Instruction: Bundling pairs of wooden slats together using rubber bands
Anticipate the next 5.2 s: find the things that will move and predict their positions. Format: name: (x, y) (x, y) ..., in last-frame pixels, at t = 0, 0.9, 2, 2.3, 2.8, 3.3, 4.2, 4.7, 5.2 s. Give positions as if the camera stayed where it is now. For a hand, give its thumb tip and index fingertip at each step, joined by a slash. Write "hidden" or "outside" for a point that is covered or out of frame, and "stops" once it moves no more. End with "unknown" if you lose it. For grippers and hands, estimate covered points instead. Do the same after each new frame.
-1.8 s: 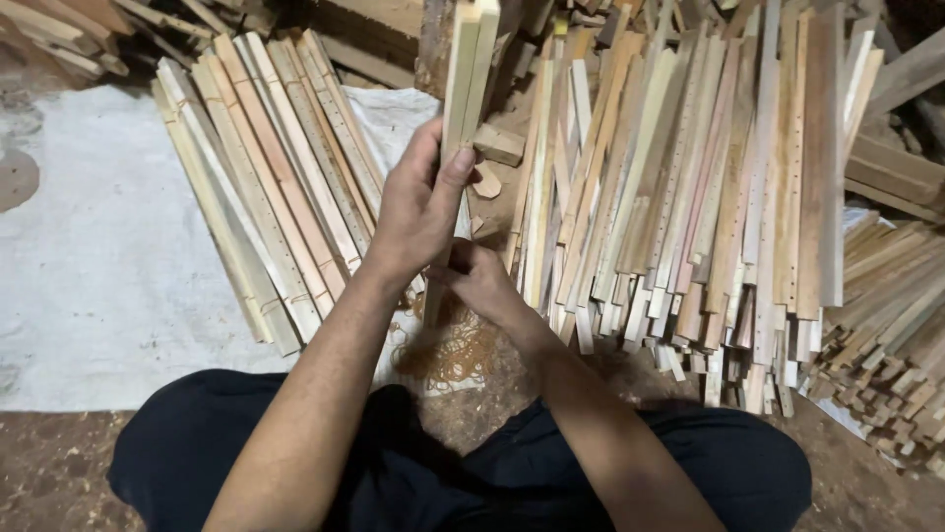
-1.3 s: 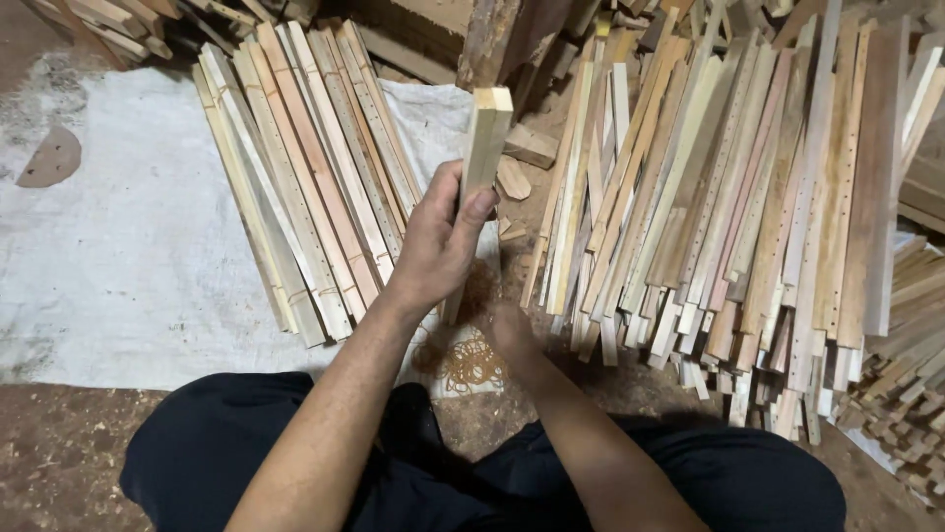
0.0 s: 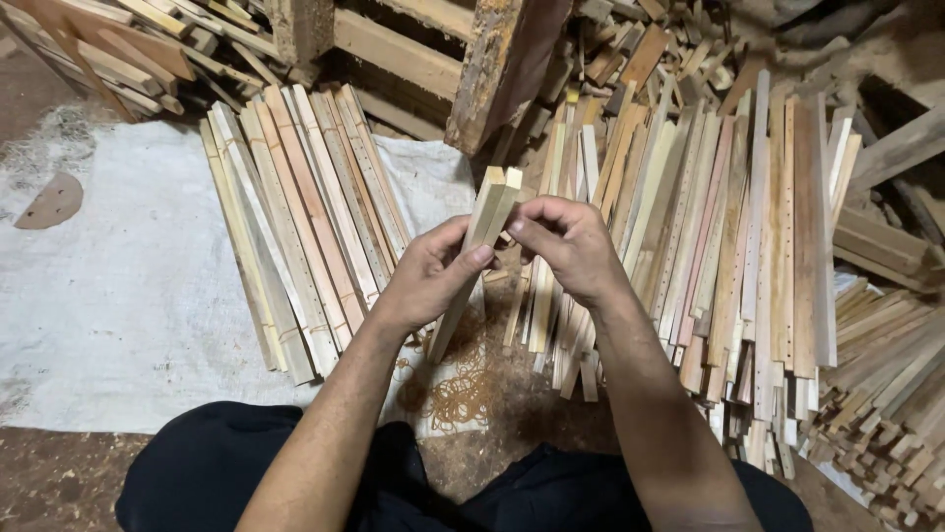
pale cream pair of wooden slats: (477, 244) (476, 235) (475, 234) (613, 171) (420, 177) (453, 223) (463, 253) (451, 248) (445, 244)
orange rubber band: (505, 233) (518, 239) (476, 227) (659, 135) hidden hidden hidden hidden hidden
orange rubber band: hidden hidden hidden hidden hidden (479, 356) (501, 264) (491, 260) (507, 264)
left hand: (489, 252)/(501, 221) (485, 237)/(489, 201) (481, 232)/(486, 209) (473, 235)/(490, 276) (441, 215)/(432, 202) (463, 245)/(457, 224) (495, 273)/(492, 245) (484, 260)/(483, 233) (470, 263)/(477, 238)
right hand: (514, 223)/(511, 221) (555, 244)/(554, 257) (480, 306)/(468, 280) (537, 232)/(541, 223) (432, 338)/(423, 346) (473, 362)/(469, 360) (513, 259)/(507, 256) (490, 268)/(491, 255) (564, 240)/(556, 263)

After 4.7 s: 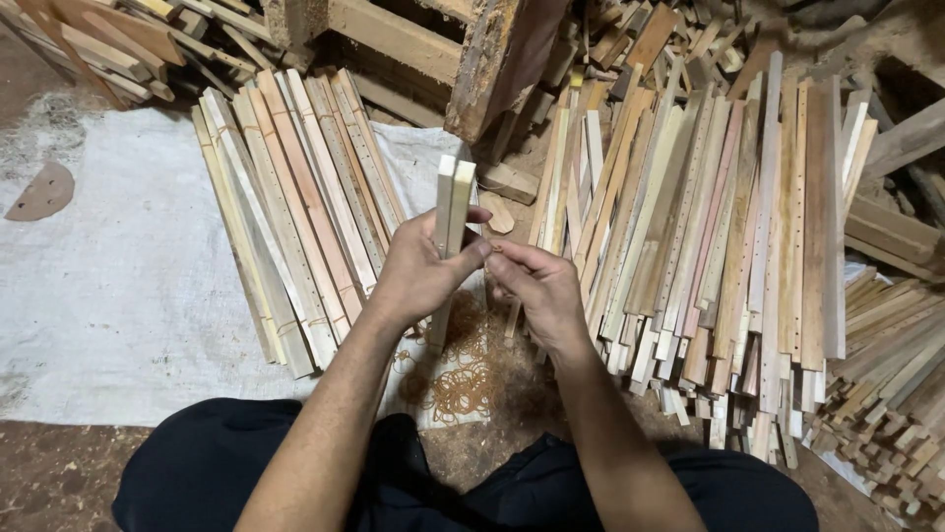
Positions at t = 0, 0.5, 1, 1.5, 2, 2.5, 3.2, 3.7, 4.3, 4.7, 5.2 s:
pale cream pair of wooden slats: (447, 236) (441, 233) (436, 230) (428, 231) (475, 251) (501, 261) (546, 209) (473, 232) (383, 199) (342, 195) (333, 184)
orange rubber band: (490, 250) (506, 253) (508, 255) (516, 248) (504, 230) (491, 260) (473, 249) (464, 244) (341, 139) (294, 134) (286, 113)
left hand: (482, 250)/(481, 221) (468, 252)/(475, 226) (461, 246)/(470, 222) (452, 242)/(460, 218) (509, 280)/(521, 260) (509, 285)/(526, 264) (547, 269)/(547, 247) (504, 236)/(487, 186) (384, 192)/(371, 184) (363, 265)/(359, 258) (348, 264)/(354, 262)
right hand: (489, 257)/(490, 243) (566, 228)/(558, 252) (564, 210)/(541, 248) (601, 212)/(589, 261) (519, 208)/(503, 204) (507, 231)/(527, 273) (477, 265)/(482, 287) (440, 315)/(436, 285) (426, 370)/(437, 345) (377, 315)/(383, 307) (370, 289)/(370, 270)

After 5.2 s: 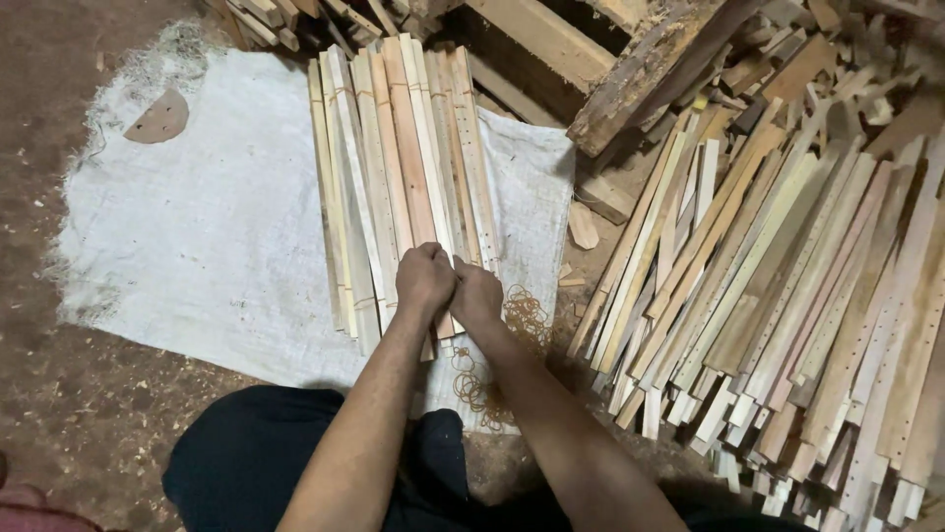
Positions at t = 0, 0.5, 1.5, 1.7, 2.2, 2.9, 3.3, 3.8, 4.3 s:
orange-tan pair of drilled slats: hidden (746, 234) (748, 255) (768, 248) (715, 241) (684, 261) (708, 265) (734, 254) (614, 261)
orange rubber band: (418, 89) (447, 86) hidden hidden hidden hidden hidden hidden hidden
left hand: (439, 255)/(442, 252) (537, 260)/(534, 267) (653, 331)/(651, 338) (673, 335)/(670, 340) (666, 279)/(671, 298) (645, 294)/(642, 302) (658, 303)/(661, 308) (667, 286)/(661, 257) (619, 256)/(627, 238)
right hand: (450, 282)/(452, 261) (529, 290)/(535, 265) (668, 364)/(674, 364) (684, 343)/(684, 349) (644, 337)/(640, 331) (651, 354)/(649, 348) (611, 405)/(590, 389) (646, 321)/(646, 300) (559, 346)/(557, 344)

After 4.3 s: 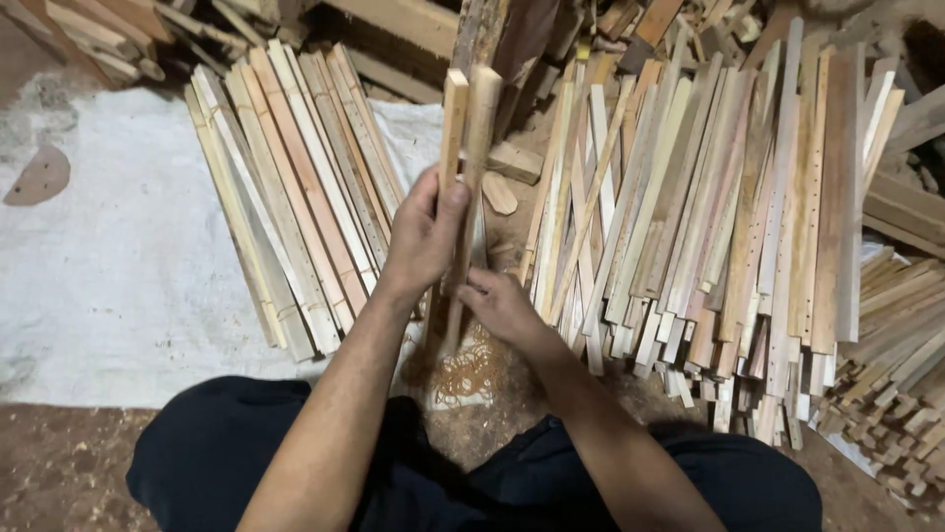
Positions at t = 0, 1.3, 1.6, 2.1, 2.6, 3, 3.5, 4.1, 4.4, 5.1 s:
orange-tan pair of drilled slats: (462, 199) (462, 208) (459, 208) (456, 188) (479, 209) (496, 221) (497, 218) (543, 228) (488, 209) (435, 215)
orange rubber band: hidden hidden hidden (469, 312) (507, 202) (545, 205) (477, 248) (556, 203) (495, 202) (318, 201)
left hand: (458, 192)/(469, 177) (464, 214)/(469, 195) (464, 207)/(472, 194) (462, 191)/(472, 183) (491, 204)/(468, 153) (509, 222)/(520, 224) (521, 217)/(527, 188) (556, 246)/(560, 229) (503, 229)/(485, 160) (310, 197)/(328, 179)
right hand: (458, 297)/(456, 296) (451, 293)/(456, 284) (438, 324)/(443, 306) (479, 315)/(478, 317) (516, 210)/(518, 200) (582, 166)/(564, 178) (480, 289)/(464, 286) (588, 170)/(560, 162) (536, 229)/(517, 214) (540, 226)/(525, 222)

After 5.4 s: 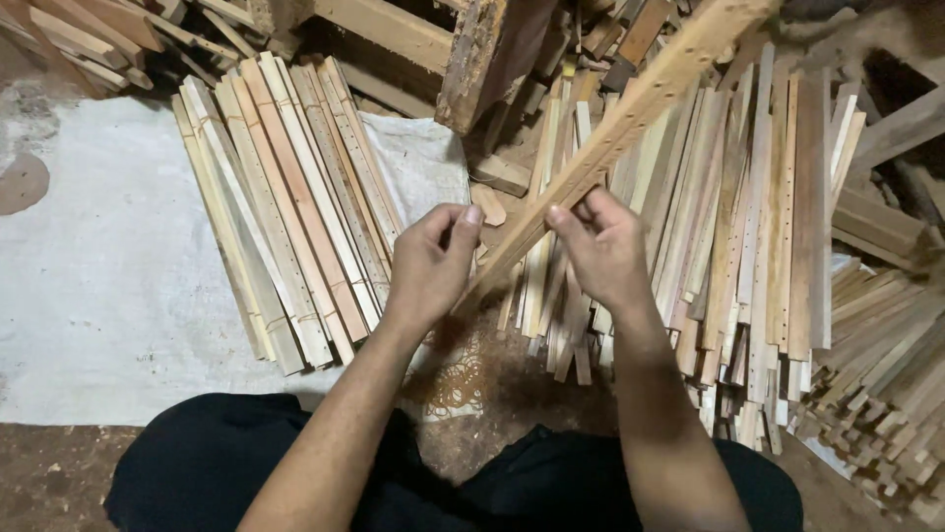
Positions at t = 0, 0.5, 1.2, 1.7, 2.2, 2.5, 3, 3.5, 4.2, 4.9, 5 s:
orange-tan pair of drilled slats: (591, 160) (471, 223) (455, 206) (455, 212) (471, 221) (475, 239) (506, 212) (506, 240) (460, 230) (356, 238) (334, 241)
orange rubber band: hidden hidden (476, 317) (486, 272) (498, 224) (506, 219) (522, 214) (541, 209) (461, 225) (315, 135) (291, 143)
left hand: (474, 218)/(481, 227) (484, 216)/(489, 210) (465, 204)/(470, 194) (467, 207)/(471, 202) (478, 220)/(454, 169) (492, 246)/(506, 230) (526, 263)/(526, 235) (525, 259)/(528, 247) (475, 230)/(476, 202) (362, 250)/(352, 245) (347, 267)/(340, 261)
right hand: (556, 213)/(559, 208) (460, 305)/(462, 297) (473, 320)/(471, 320) (490, 273)/(488, 287) (513, 227)/(506, 237) (516, 210)/(512, 226) (463, 259)/(444, 258) (601, 139)/(581, 149) (452, 325)/(447, 300) (384, 349)/(387, 335) (367, 342)/(364, 320)

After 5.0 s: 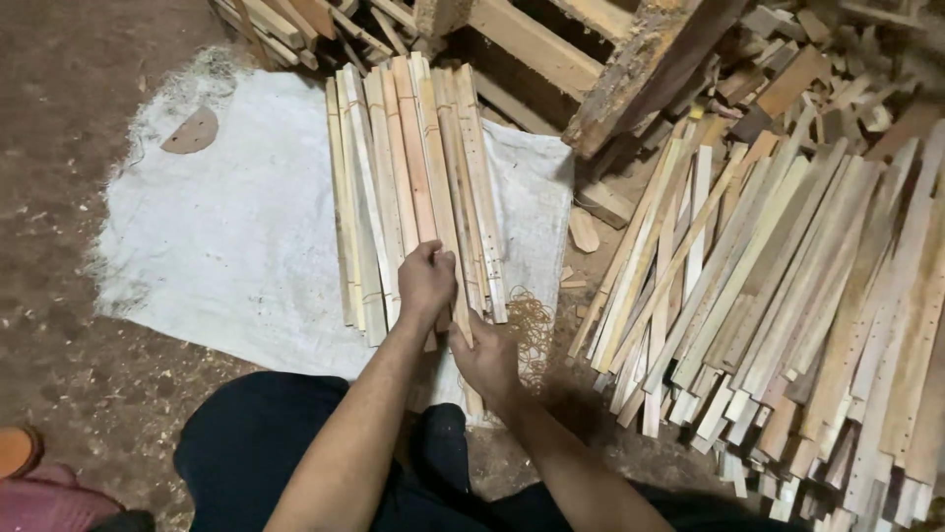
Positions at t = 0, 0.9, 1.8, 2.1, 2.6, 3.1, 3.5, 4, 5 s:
orange-tan pair of drilled slats: (446, 229) (389, 176) (393, 197) stops
brown pair of drilled slats: (675, 251) (675, 251) (702, 256) (701, 243) (679, 229) (656, 230) (660, 270) (619, 226) (551, 237)
orange rubber band: (431, 130) (373, 109) hidden hidden hidden hidden hidden hidden hidden
left hand: (448, 257)/(441, 248) (398, 243)/(395, 237) (636, 322)/(631, 310) (653, 322)/(642, 314) (634, 304)/(626, 312) (620, 309)/(621, 316) (627, 328)/(637, 336) (648, 253)/(651, 242) (576, 251)/(579, 243)
right hand: (456, 333)/(457, 311) (411, 280)/(408, 266) (644, 352)/(651, 361) (643, 335)/(653, 340) (646, 320)/(646, 328) (638, 336)/(635, 331) (628, 355)/(625, 340) (547, 414)/(548, 391) (531, 382)/(526, 382)

